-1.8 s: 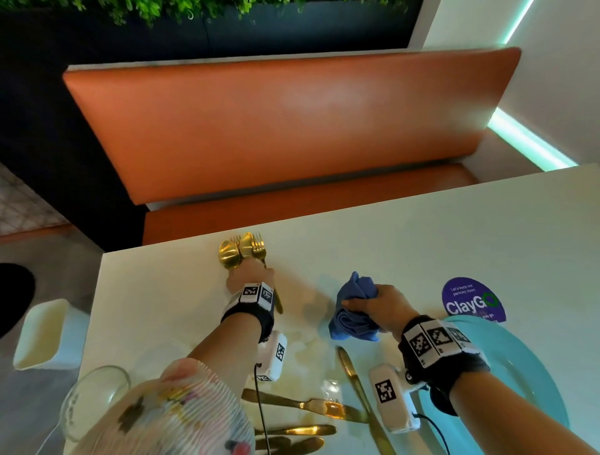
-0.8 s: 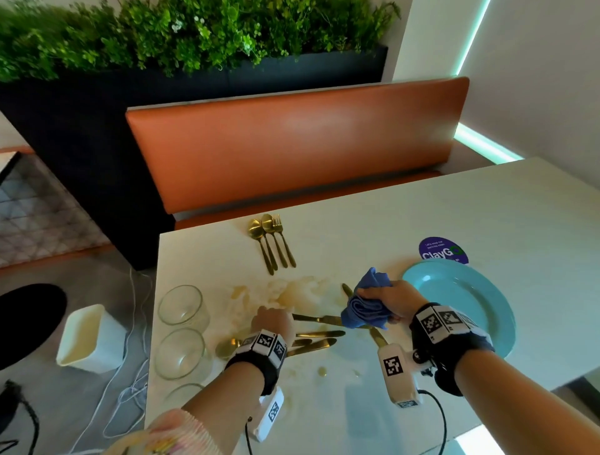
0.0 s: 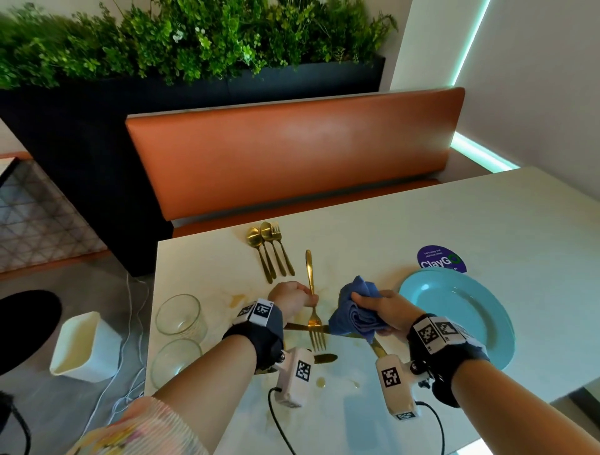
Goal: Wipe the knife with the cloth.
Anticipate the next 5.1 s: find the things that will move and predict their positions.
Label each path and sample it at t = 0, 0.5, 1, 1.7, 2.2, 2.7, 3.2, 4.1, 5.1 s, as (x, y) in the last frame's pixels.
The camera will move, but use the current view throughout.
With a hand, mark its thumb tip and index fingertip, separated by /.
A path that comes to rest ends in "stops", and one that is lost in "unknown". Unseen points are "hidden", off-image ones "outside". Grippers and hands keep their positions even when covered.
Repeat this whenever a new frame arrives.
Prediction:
blue cloth: (355, 310) (337, 327) (375, 320) (397, 282) (349, 294) (340, 309) (335, 284) (358, 266) (378, 327)
gold fork: (313, 300) (323, 278) (339, 295) (320, 264) (357, 260) (328, 267) (310, 246) (280, 243) (280, 250)
left hand: (318, 295)/(312, 293) (325, 289)/(328, 287) (321, 284)/(309, 251) (309, 294)/(314, 298) (341, 311)/(346, 311) (331, 274)/(335, 280) (314, 241)/(316, 253) (286, 244)/(279, 252) (278, 343)/(263, 350)
right hand: (349, 296)/(361, 311) (325, 312)/(337, 324) (359, 314)/(372, 314) (394, 263)/(397, 277) (339, 285)/(347, 296) (330, 305)/(338, 301) (323, 283)/(333, 285) (344, 259)/(358, 262) (361, 319)/(378, 323)

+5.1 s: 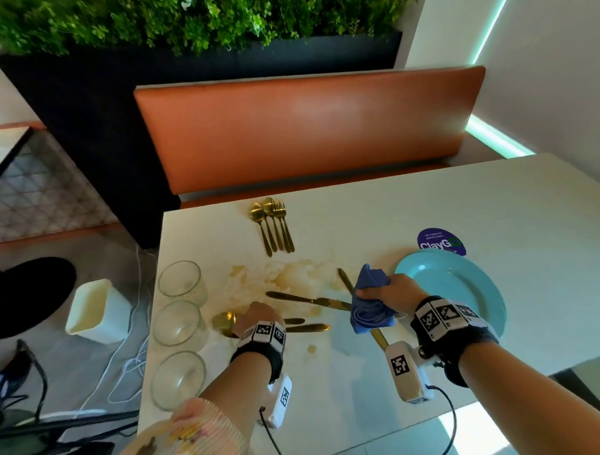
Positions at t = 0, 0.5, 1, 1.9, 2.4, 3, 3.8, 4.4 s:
blue cloth: (370, 300) (377, 312) (374, 312) (370, 256) (393, 236) (362, 219) (336, 247) (343, 249)
gold spoon: (246, 323) (259, 317) (273, 310) (353, 297) (329, 268) (360, 225) (326, 218) (270, 210)
right hand: (354, 291)/(370, 297) (361, 306)/(377, 308) (360, 299)/(380, 309) (361, 247)/(380, 271) (384, 225)/(392, 242) (363, 206)/(365, 220) (324, 245)/(331, 249) (333, 244)/(345, 249)

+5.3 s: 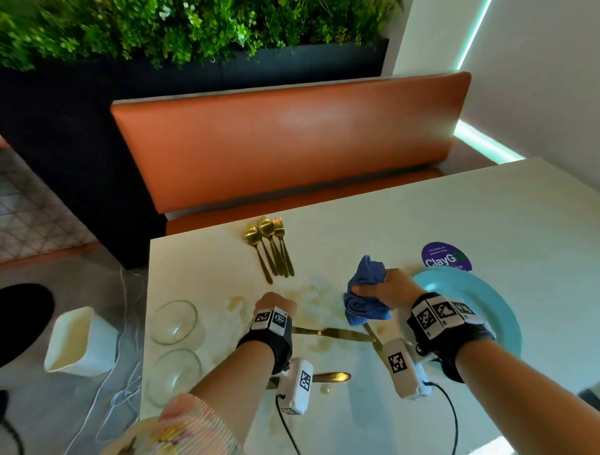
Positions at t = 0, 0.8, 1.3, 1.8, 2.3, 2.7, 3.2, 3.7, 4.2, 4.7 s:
blue cloth: (366, 292) (416, 360) (417, 364) (416, 379) (416, 387) (392, 366) (391, 263) (361, 262) (357, 245) (350, 263)
gold knife: (305, 379) (313, 422) (301, 394) (303, 397) (300, 385) (350, 371) (365, 323) (359, 274) (372, 214) (337, 231)
left hand: (289, 304)/(283, 310) (311, 388)/(319, 402) (309, 405)/(302, 401) (313, 415)/(293, 397) (307, 394)/(292, 389) (342, 364)/(343, 374) (359, 318)/(356, 324) (352, 277)/(350, 281) (350, 264)/(351, 267) (342, 233)/(340, 239)
right hand: (351, 288)/(370, 290) (400, 363)/(415, 357) (404, 367)/(416, 355) (400, 380)/(418, 374) (399, 385)/(423, 384) (384, 351)/(386, 363) (388, 247)/(396, 264) (355, 249)/(359, 261) (352, 234)/(348, 243) (338, 259)/(347, 263)

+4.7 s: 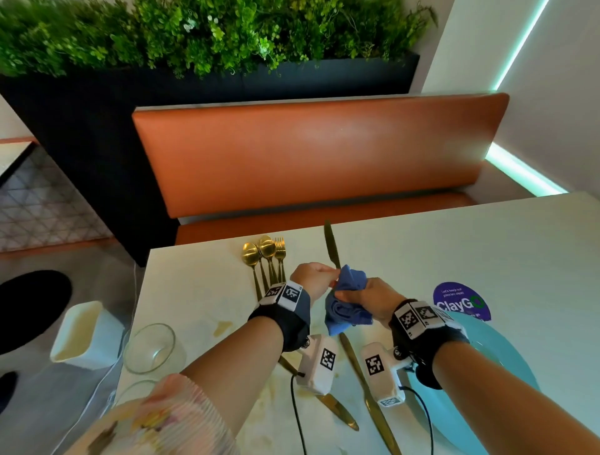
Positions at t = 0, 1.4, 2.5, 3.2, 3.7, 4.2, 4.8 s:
blue cloth: (347, 300) (381, 306) (412, 359) (386, 355) (406, 306) (374, 322) (367, 338)
gold knife: (336, 265) (296, 264) stops
gold knife: (368, 394) (368, 394) (358, 407) (321, 339) (352, 358) (367, 332) (391, 312)
left hand: (340, 267)/(338, 272) (346, 308)/(342, 300) (351, 372)/(355, 347) (316, 340)/(315, 333) (344, 354)/(344, 353) (353, 338)/(357, 337) (343, 354)/(349, 355)
right hand: (333, 295)/(345, 299) (366, 301)/(382, 299) (399, 351)/(416, 357) (388, 331)/(386, 346) (403, 292)/(407, 309) (368, 309)/(369, 312) (365, 324)/(365, 332)

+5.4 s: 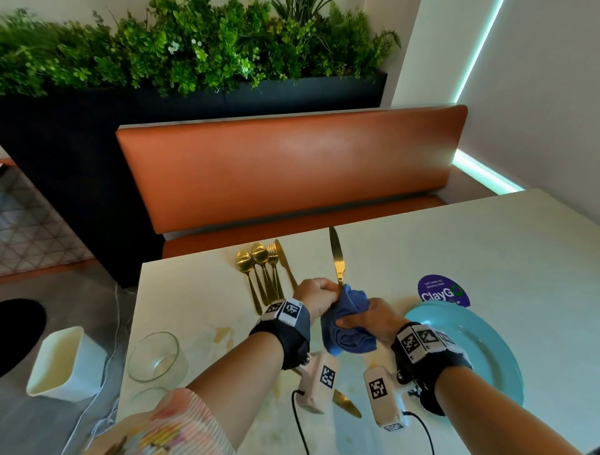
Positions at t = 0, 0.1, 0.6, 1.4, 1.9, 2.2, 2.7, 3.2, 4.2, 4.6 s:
blue cloth: (347, 321) (344, 309) (358, 292) (361, 308) (375, 366) (381, 376) (361, 363) (386, 300) (354, 320) (344, 329)
gold knife: (340, 280) (333, 269) (292, 261) stops
gold knife: (336, 397) (336, 397) (336, 397) (336, 397) (311, 384) (324, 392) (318, 346) (341, 355) (363, 291) (336, 289)
left hand: (338, 290)/(342, 290) (336, 276)/(335, 277) (298, 262)/(287, 271) (305, 328)/(306, 324) (285, 373)/(285, 370) (286, 399)/(280, 378) (314, 356)/(316, 363) (331, 359)/(332, 363) (329, 327)/(338, 333) (329, 288)/(331, 296)
right hand: (335, 325)/(342, 319) (333, 313)/(341, 309) (346, 292)/(356, 290) (349, 305)/(363, 306) (359, 362)/(378, 369) (364, 372)/(383, 377) (358, 342)/(357, 353) (383, 289)/(388, 301) (345, 305)/(342, 316) (331, 313)/(344, 328)

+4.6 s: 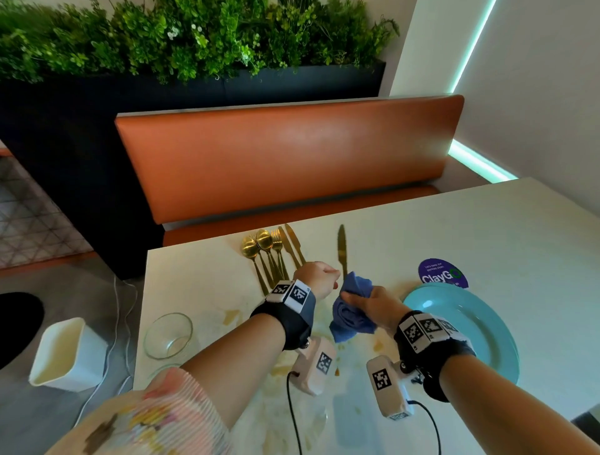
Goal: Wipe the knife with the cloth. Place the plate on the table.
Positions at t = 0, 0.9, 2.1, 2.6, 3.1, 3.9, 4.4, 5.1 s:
blue cloth: (352, 308) (360, 275) (351, 294) (303, 295) (220, 267) (196, 279) (190, 281) (190, 281)
gold knife: (344, 269) (300, 253) stops
light blue plate: (458, 340) (458, 340) (458, 340) (458, 340) (458, 340) (458, 340) (458, 340) (445, 340)
left hand: (337, 269)/(338, 278) (303, 256)/(288, 262) (351, 261)/(347, 263) (281, 252)/(277, 242) (173, 233)/(164, 233) (176, 251)/(175, 251) (321, 250)/(317, 254) (405, 323)/(404, 332)
right hand: (339, 293)/(352, 307) (347, 263)/(358, 269) (362, 297)/(356, 288) (293, 290)/(291, 280) (211, 264)/(213, 256) (207, 268)/(216, 257) (343, 285)/(346, 277) (504, 343)/(509, 336)

